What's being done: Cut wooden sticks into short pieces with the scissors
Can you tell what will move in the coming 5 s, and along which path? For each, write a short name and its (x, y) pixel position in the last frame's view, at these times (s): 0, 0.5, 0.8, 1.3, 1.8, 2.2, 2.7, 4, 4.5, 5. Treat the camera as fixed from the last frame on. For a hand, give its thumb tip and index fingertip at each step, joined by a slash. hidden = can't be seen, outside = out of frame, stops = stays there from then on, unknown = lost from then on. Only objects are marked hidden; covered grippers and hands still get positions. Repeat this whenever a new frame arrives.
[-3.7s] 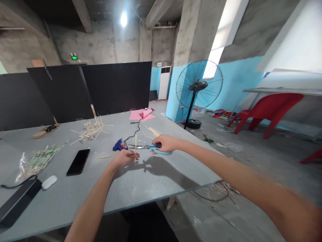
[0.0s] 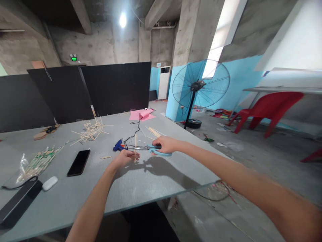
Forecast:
scissors with light blue handles: (148, 148) (148, 148) (148, 148) (149, 148) (148, 149) (151, 144) (155, 146) stops
small bunch of thin wooden sticks: (135, 149) (136, 149) (136, 149) (135, 149) (135, 149) (132, 150) (137, 159) (136, 161) (136, 160) (140, 178)
left hand: (140, 158)/(140, 157) (140, 157)/(140, 158) (140, 157)/(140, 158) (139, 158)/(140, 158) (139, 158)/(140, 158) (136, 157)/(139, 157) (139, 168)/(141, 168) (138, 169)/(140, 171) (138, 168)/(140, 169) (136, 190)/(139, 190)
right hand: (152, 155)/(160, 151) (152, 155)/(159, 151) (152, 155)/(160, 151) (152, 155)/(159, 151) (152, 156)/(159, 152) (150, 150)/(155, 154) (152, 152)/(156, 158) stops

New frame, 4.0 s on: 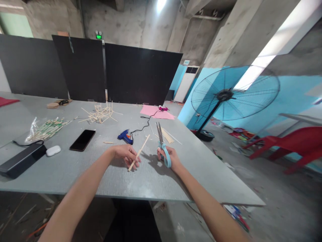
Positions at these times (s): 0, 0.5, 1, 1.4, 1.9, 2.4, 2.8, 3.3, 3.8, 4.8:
scissors with light blue handles: (163, 145) (162, 145) (164, 146) (164, 146) (164, 146) (163, 146) (164, 146) (164, 146) (164, 146) (170, 141)
small bunch of thin wooden sticks: (139, 153) (139, 152) (140, 171) (144, 183) (144, 183) (144, 183) (144, 182) (144, 183) (145, 182) (141, 134)
left hand: (139, 161)/(140, 164) (139, 160)/(140, 162) (133, 181)/(136, 182) (136, 192)/(136, 195) (137, 193)/(137, 196) (137, 193)/(138, 194) (137, 193)/(137, 195) (137, 193)/(138, 196) (138, 193)/(137, 196) (146, 145)/(147, 149)
right hand: (157, 149)/(160, 156) (157, 149)/(160, 156) (158, 150)/(160, 156) (159, 151)/(161, 156) (159, 151)/(161, 156) (159, 152)/(160, 156) (159, 152)/(160, 156) (159, 152)/(160, 156) (159, 151)/(161, 156) (164, 144)/(164, 149)

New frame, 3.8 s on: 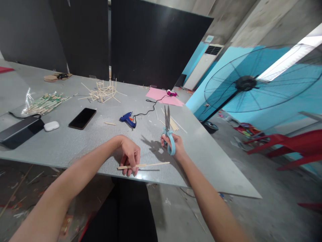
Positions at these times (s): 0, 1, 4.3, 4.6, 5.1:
scissors with light blue handles: (168, 131) (176, 127) hidden (166, 119) (166, 120)
small bunch of thin wooden sticks: (143, 165) (145, 116) (148, 133) stops
left hand: (136, 174)/(134, 177) (149, 129)/(149, 133) (150, 143)/(148, 144) stops
right hand: (162, 136)/(162, 141) (169, 129)/(166, 135) unknown

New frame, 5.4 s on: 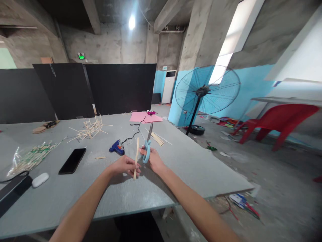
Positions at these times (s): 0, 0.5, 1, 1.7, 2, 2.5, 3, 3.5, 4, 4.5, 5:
scissors with light blue handles: (148, 143) (148, 142) (148, 143) (148, 143) (148, 143) (148, 143) (148, 143) (148, 143) (153, 138) (154, 133) (150, 142)
small bunch of thin wooden sticks: (136, 159) (136, 159) (136, 159) (136, 159) (136, 160) (136, 159) (136, 159) (136, 160) (132, 151) (131, 148) (131, 148)
left hand: (140, 168)/(140, 171) (141, 168)/(140, 172) (140, 169)/(140, 171) (141, 169)/(141, 171) (140, 169)/(140, 172) (140, 169)/(140, 172) (140, 169)/(140, 172) (141, 170)/(140, 172) (138, 160)/(137, 163) (135, 156)/(135, 159) (135, 157)/(136, 159)
right hand: (139, 149)/(142, 150) (139, 149)/(142, 150) (139, 149)/(142, 150) (138, 150)/(142, 150) (138, 150)/(142, 150) (138, 150)/(142, 150) (138, 150)/(142, 150) (138, 150)/(142, 150) (148, 145)/(151, 145) (153, 140)/(155, 139) (143, 148)/(146, 149)

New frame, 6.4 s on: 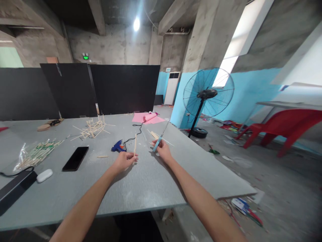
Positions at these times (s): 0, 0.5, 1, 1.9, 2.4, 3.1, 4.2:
scissors with light blue handles: (160, 138) (155, 139) (152, 144) (150, 154) stops
left hand: (137, 158)/(139, 157) (137, 158)/(138, 158) (138, 161)/(140, 162) (137, 169)/(140, 164) stops
right hand: (152, 143)/(154, 143) (149, 143)/(152, 146) (146, 151)/(152, 150) (151, 163)/(161, 160) stops

